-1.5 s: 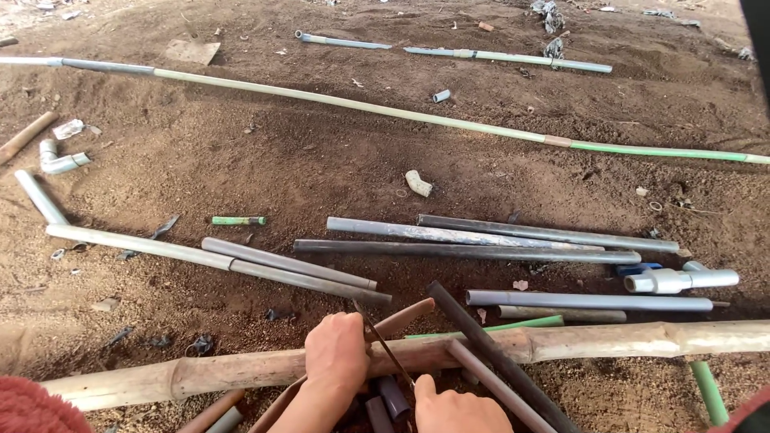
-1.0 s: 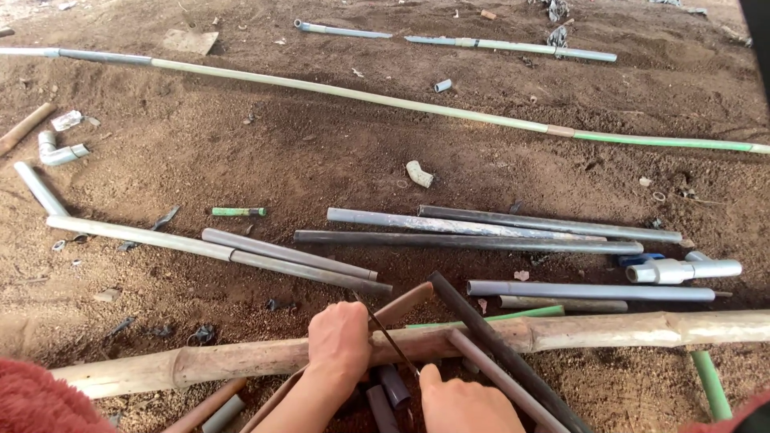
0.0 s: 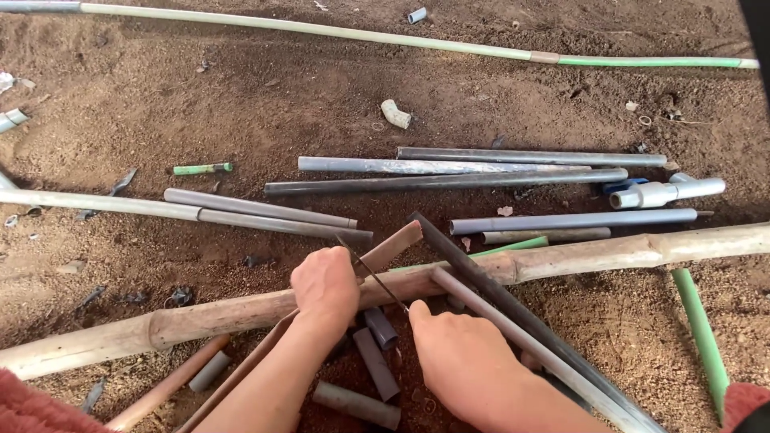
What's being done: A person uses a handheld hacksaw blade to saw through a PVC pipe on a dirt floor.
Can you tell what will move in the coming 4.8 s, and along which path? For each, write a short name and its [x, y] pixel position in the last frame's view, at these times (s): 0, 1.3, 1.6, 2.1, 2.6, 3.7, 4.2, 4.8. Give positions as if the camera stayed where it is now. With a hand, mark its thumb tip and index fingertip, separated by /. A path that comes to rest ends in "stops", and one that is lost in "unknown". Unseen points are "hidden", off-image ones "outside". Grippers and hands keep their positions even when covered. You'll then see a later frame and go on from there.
hacksaw blade with wrapped handle: [385, 289] [399, 283] [396, 285] [387, 279] [387, 271] [403, 302] [390, 288] [378, 277]
flattened brown PVC pipe: [286, 322] [301, 298] [301, 303] [301, 309] [296, 307] stops
left hand: [353, 276]/[341, 278] [362, 259]/[358, 265] [359, 269]/[355, 273] [362, 266]/[360, 271] [354, 266]/[353, 273] [349, 268]/[350, 277] [356, 267]/[352, 274] [356, 265]/[353, 271]
right hand: [433, 347]/[434, 336] [432, 328]/[437, 334] [427, 323]/[435, 334] [416, 318]/[417, 326] [404, 294]/[407, 320] [458, 384]/[452, 365] [425, 340]/[432, 352] [405, 322]/[405, 346]

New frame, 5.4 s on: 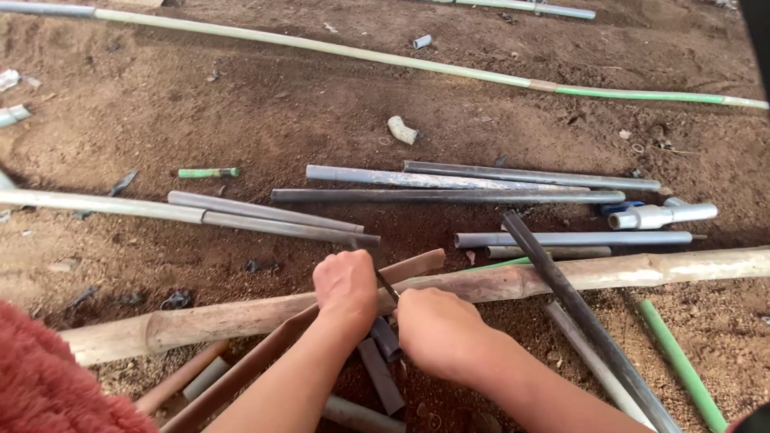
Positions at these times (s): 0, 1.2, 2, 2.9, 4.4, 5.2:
hacksaw blade with wrapped handle: [386, 285] [399, 293] [405, 303] [404, 296] [391, 280] [393, 283]
flattened brown PVC pipe: [297, 325] [295, 322] [276, 301] [271, 305] [267, 303] [275, 299]
left hand: [356, 270]/[353, 278] [361, 274]/[358, 283] [355, 275]/[356, 280] [368, 274]/[359, 267] [360, 275]/[359, 278] [372, 263]/[359, 272]
right hand: [418, 337]/[421, 347] [447, 355]/[448, 348] [461, 393]/[453, 362] [442, 356]/[444, 363] [416, 320]/[425, 349] [412, 328]/[417, 347]

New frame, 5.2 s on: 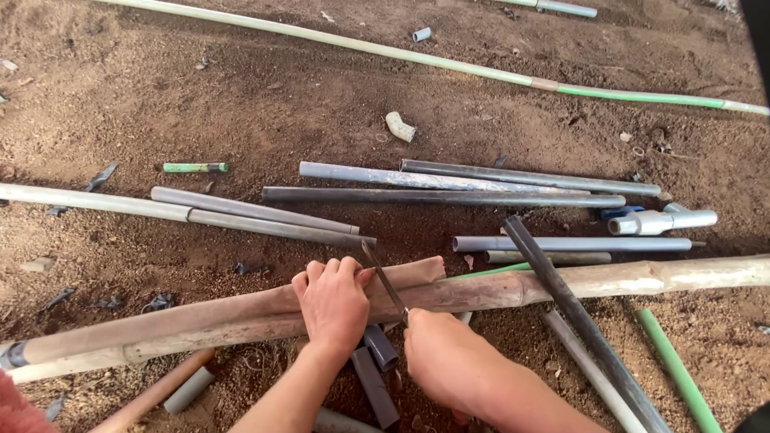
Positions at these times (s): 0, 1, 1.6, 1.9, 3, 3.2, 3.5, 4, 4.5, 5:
hacksaw blade with wrapped handle: [392, 292] [389, 285] [397, 285] [399, 265] [413, 304] [403, 295] [392, 290] [403, 286] [400, 289] [385, 289]
left hand: [368, 267]/[354, 276] [365, 273]/[358, 278] [367, 271]/[362, 280] [369, 269]/[363, 276] [368, 267]/[362, 275] [370, 268]/[362, 276] [370, 272]/[362, 276] [371, 271]/[363, 278] [371, 273]/[367, 279] [366, 282]/[368, 283]
right hand: [412, 340]/[417, 360] [426, 337]/[423, 361] [413, 316]/[402, 340] [424, 312]/[429, 322] [441, 349]/[455, 381] [425, 337]/[437, 370] [415, 328]/[419, 359] [418, 311]/[418, 342] [413, 320]/[420, 355] [402, 327]/[412, 364]

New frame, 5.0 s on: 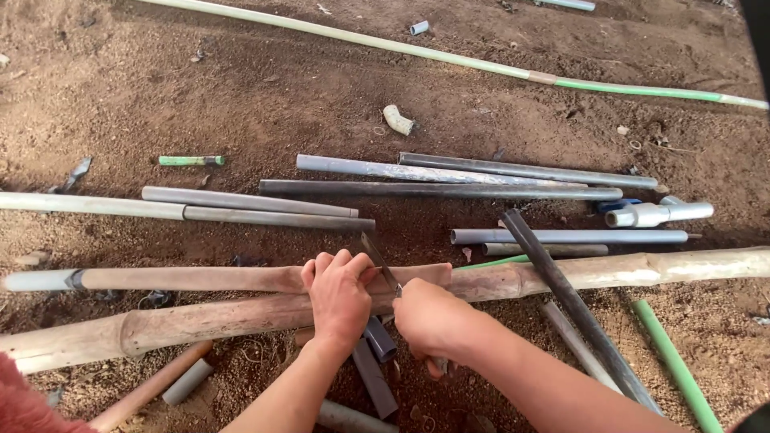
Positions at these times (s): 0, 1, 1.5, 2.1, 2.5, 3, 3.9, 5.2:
hacksaw blade with wrapped handle: [387, 275] [406, 245] [426, 292] [419, 293] [420, 289] [421, 289] [419, 298] [409, 296]
flattened brown PVC pipe: [265, 279] [273, 278] [284, 278] [282, 276] [282, 277] [272, 276] [287, 320] [285, 326]
left hand: [368, 269]/[370, 271] [378, 263]/[371, 263] [377, 256]/[372, 261] [379, 258]/[375, 264] [379, 257]/[372, 263] [369, 267]/[364, 263] [351, 276]/[358, 271] [369, 286]/[359, 291]
right hand: [404, 312]/[413, 349] [416, 283]/[423, 304] [445, 336]/[451, 369] [438, 338]/[454, 374] [438, 328]/[449, 366] [446, 333]/[461, 365] [452, 349]/[469, 374] [467, 379]/[459, 355]

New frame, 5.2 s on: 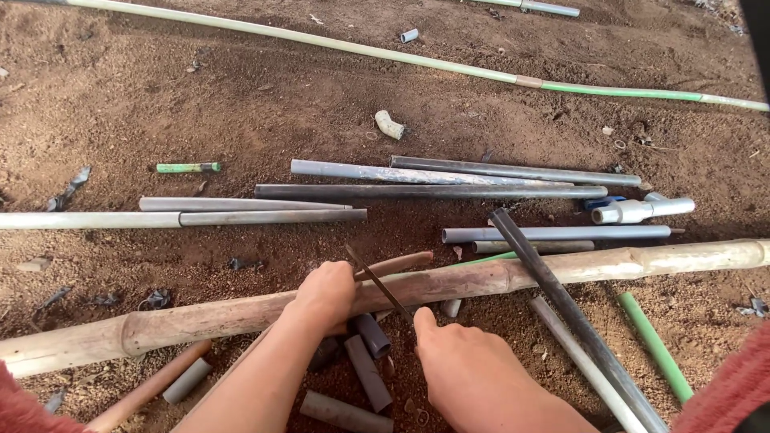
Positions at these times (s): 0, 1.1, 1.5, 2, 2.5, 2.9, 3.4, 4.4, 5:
hacksaw blade with wrapped handle: [387, 293] [366, 276] [372, 283] [378, 276] [382, 277] [392, 253] [391, 248] [466, 154] [455, 202]
flattened brown PVC pipe: [272, 328] [285, 329] [281, 334] [286, 332] [284, 328] [270, 327] [331, 244] [299, 316] [293, 363]
left hand: [355, 287]/[345, 293] [345, 290]/[340, 288] [347, 277]/[345, 284] [347, 273]/[345, 279] [341, 273]/[342, 277] [350, 264]/[351, 279] [335, 236]/[346, 249] [351, 234]/[348, 268] [359, 248]/[376, 300]
right hand: [443, 372]/[436, 348] [386, 320]/[400, 324] [410, 330]/[406, 326] [392, 298]/[386, 332] [406, 287]/[384, 305] [398, 289]/[392, 314] [417, 297]/[423, 323] [450, 219]/[448, 226] [430, 223]/[419, 240]

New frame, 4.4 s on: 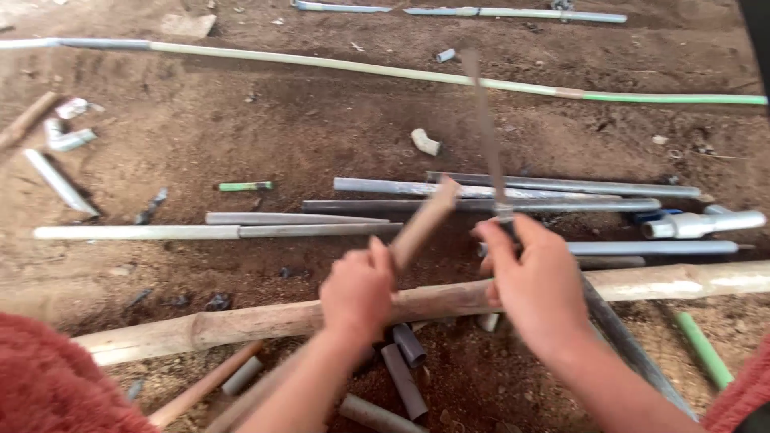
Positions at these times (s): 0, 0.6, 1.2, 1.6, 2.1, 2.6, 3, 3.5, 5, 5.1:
hacksaw blade with wrapped handle: [494, 168] [487, 215] [467, 237] [510, 208] [519, 234] [518, 218] [498, 202] [500, 298] [432, 267] [430, 266]
flattened brown PVC pipe: [337, 325] [330, 367] [355, 326] [375, 319] [380, 313] [382, 326] [385, 332] [376, 345] [294, 305] [292, 303]
left hand: [385, 246]/[383, 280] [392, 259]/[408, 310] [397, 233]/[404, 288] [434, 293]/[441, 307] [440, 287]/[436, 299] [444, 292]/[444, 303] [449, 290]/[453, 298] [456, 285]/[462, 295] [396, 312]/[391, 300] [400, 304]/[382, 297]
right hand: [480, 231]/[479, 239] [461, 236]/[451, 253] [466, 244]/[448, 247] [472, 223]/[475, 239] [484, 227]/[480, 246] [489, 211]/[489, 224] [491, 197]/[465, 219] [472, 242]/[451, 243] [442, 303]/[446, 320] [442, 304]/[445, 318]

